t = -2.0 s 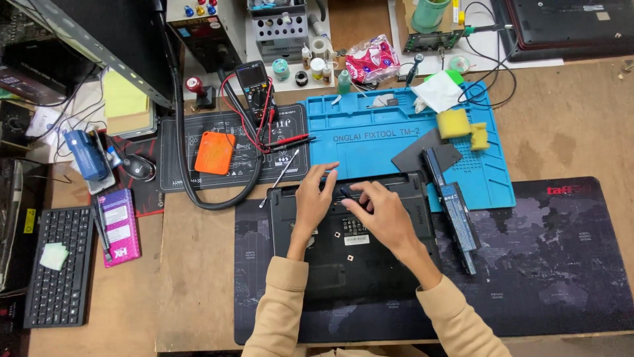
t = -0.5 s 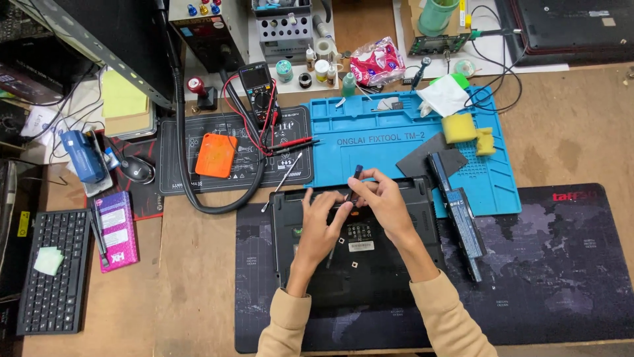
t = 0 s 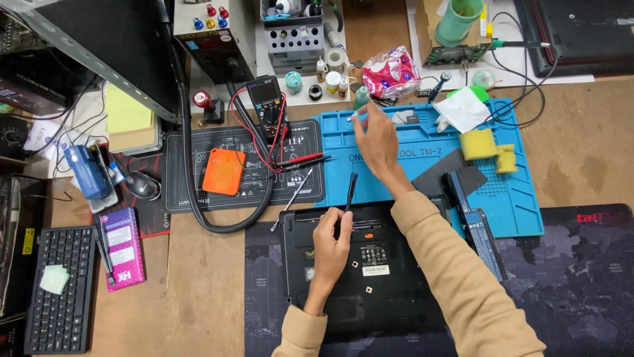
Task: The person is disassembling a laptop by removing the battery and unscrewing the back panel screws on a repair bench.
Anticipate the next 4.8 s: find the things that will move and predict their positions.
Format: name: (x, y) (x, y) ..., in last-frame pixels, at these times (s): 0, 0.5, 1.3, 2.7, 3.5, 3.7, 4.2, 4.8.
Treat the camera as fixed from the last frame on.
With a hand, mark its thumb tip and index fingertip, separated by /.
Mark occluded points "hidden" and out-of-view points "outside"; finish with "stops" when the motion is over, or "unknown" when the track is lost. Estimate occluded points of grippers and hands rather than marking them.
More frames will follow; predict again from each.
dark-handled precision screwdriver: (350, 195) (349, 196) (346, 194) (389, 196) (374, 202) (371, 204) (387, 197) (385, 201)
small white plastic piece: (353, 116) (348, 114) (315, 113) stops
left hand: (348, 212)/(348, 230) (347, 212)/(347, 230) (345, 213)/(346, 229) (324, 211)/(343, 208) (330, 211)/(345, 208) (332, 212)/(345, 208) (334, 212)/(346, 209) (338, 214)/(349, 211)
right hand: (354, 118)/(359, 115) (349, 113)/(352, 113) (324, 108)/(320, 97) (392, 195)/(408, 180) (370, 206)/(380, 199) (368, 208)/(376, 203) (382, 191)/(398, 192) (384, 192)/(391, 190)

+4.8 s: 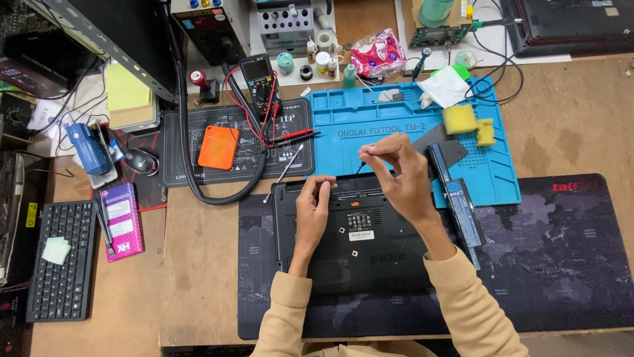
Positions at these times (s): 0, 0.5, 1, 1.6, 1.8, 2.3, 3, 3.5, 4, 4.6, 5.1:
dark-handled precision screwdriver: (365, 162) (361, 163) (366, 164) (369, 165) (370, 161) (372, 160) (386, 156) (373, 142) (355, 152) (351, 146) (351, 146)
left hand: (325, 183)/(335, 180) (329, 183)/(338, 179) (337, 182)/(343, 179) (350, 180)/(352, 173) (352, 182)/(354, 173) (351, 182)/(355, 172) (353, 177)/(351, 178) (353, 177)/(345, 180) stops
right hand: (364, 154)/(370, 151) (368, 153)/(365, 150) (365, 157)/(378, 153) (370, 155)/(381, 151) (367, 154)/(378, 147) (375, 156)/(384, 146) (395, 148)/(414, 128) (392, 132)/(405, 123) (373, 144)/(372, 138) (347, 102)/(349, 108) (342, 102)/(337, 110)

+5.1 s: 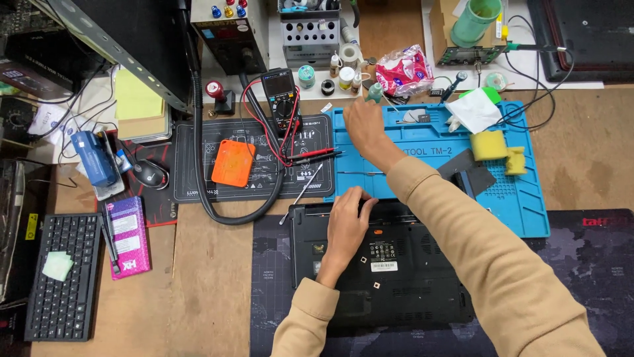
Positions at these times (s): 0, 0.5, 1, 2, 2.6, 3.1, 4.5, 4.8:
right hand: (364, 117)/(359, 126) (368, 121)/(366, 128) (384, 140)/(381, 144) (414, 107)/(410, 119) (379, 132)/(368, 124) (359, 141)/(366, 122) (361, 118)/(370, 115) (397, 104)/(401, 102)

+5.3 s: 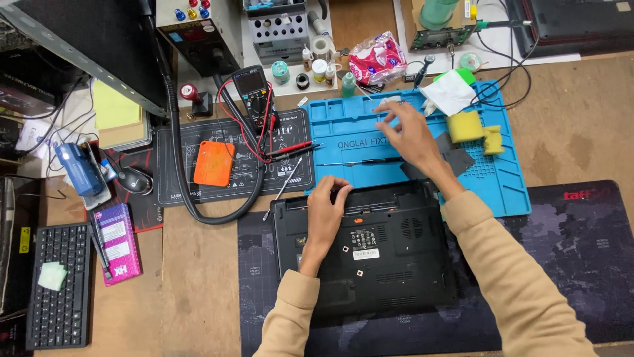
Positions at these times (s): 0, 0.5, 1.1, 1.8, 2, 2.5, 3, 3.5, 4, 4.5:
dark-handled precision screwdriver: (365, 162) (372, 152) (369, 160) (348, 200) (283, 243) (207, 258) (221, 248) (207, 253) (199, 260) (199, 258)
left hand: (351, 184)/(348, 187) (331, 115)/(333, 114) (320, 120)/(336, 114) (273, 199)/(281, 187) (272, 203)/(277, 190) (271, 204)/(275, 190) (271, 203)/(275, 189) (269, 197)/(282, 185) (289, 190)/(277, 186) (286, 189)/(288, 188)
right hand: (380, 124)/(377, 110) (375, 171)/(380, 159) (373, 168)/(376, 158) (369, 165)/(374, 157) (338, 168)/(339, 159) (292, 186)/(293, 173) (282, 190)/(279, 177) (267, 190)/(271, 183) (269, 191)/(271, 184) (271, 190)/(266, 180)

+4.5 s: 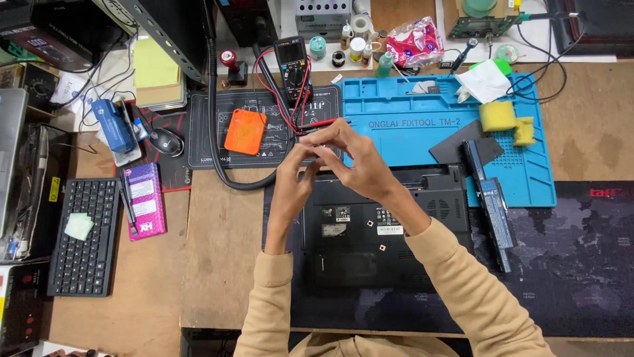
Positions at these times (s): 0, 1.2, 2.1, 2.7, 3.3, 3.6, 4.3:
dark-handled precision screwdriver: (317, 154) (396, 132) (397, 148) (392, 159) (390, 157) (390, 155) (407, 139)
left hand: (322, 159)/(325, 157) (346, 168)/(346, 168) (361, 110)/(361, 111) (355, 95)/(363, 90) (376, 95)/(366, 84) (366, 101)/(362, 93) (355, 185)/(355, 170)
right hand: (315, 154)/(312, 142) (410, 123)/(440, 98) (399, 154)/(399, 140) (402, 161)/(398, 141) (400, 162)/(397, 141) (401, 160)/(398, 138) (413, 140)/(394, 141)

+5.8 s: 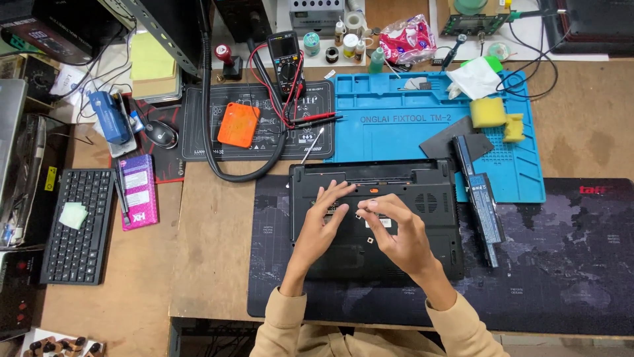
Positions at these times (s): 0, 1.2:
dark-handled precision screwdriver: (363, 210) (455, 226)
left hand: (348, 206)/(357, 186) (309, 208)/(285, 189)
right hand: (361, 215)/(368, 202) (437, 224)/(458, 206)

